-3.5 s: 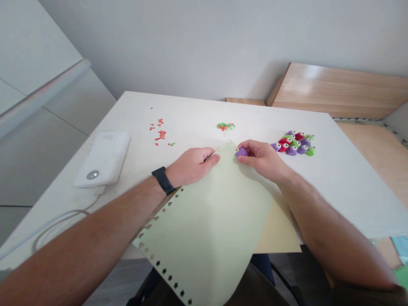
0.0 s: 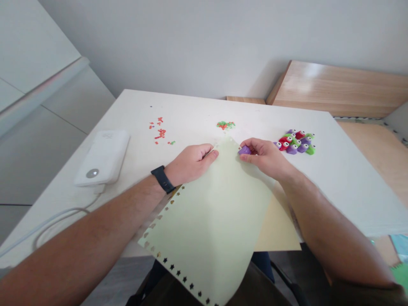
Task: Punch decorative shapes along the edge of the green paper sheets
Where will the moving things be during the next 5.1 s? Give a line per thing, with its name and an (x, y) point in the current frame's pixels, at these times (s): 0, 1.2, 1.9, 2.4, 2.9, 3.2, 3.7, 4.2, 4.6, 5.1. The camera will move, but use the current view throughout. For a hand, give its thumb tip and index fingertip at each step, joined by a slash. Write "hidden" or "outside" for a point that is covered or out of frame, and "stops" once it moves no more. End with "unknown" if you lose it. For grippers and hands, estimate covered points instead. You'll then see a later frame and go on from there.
small purple craft punch: (245, 151) (249, 149) (248, 152) (248, 151) (247, 151) (247, 151) (247, 149) (250, 148) (251, 149) (256, 136)
left hand: (219, 153)/(206, 162) (216, 150)/(203, 160) (216, 150)/(203, 159) (216, 150)/(202, 160) (215, 151)/(202, 160) (216, 151)/(202, 160) (216, 150)/(202, 159) (213, 147)/(201, 157) stops
right hand: (240, 157)/(240, 152) (247, 156)/(244, 151) (245, 158)/(243, 153) (244, 159)/(242, 152) (243, 159)/(242, 152) (243, 158)/(242, 152) (244, 157)/(242, 150) (247, 155)/(245, 149) (248, 156)/(245, 150) (253, 141)/(253, 131)

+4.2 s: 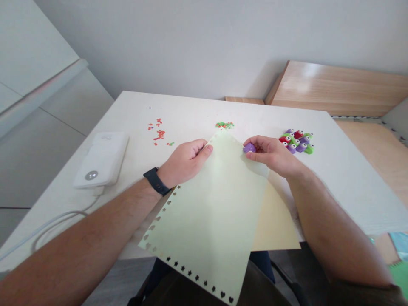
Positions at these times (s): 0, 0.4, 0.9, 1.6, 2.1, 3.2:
light green paper sheet with punched edges: (212, 212) (212, 211) (212, 211) (203, 220) stops
small purple craft punch: (249, 148) (250, 149) (254, 137) (251, 137) (242, 132) (252, 136)
right hand: (246, 155)/(244, 149) (247, 156)/(244, 150) (252, 141)/(252, 132) (250, 137)/(248, 134) (243, 131)/(240, 128) (261, 130)/(244, 134)

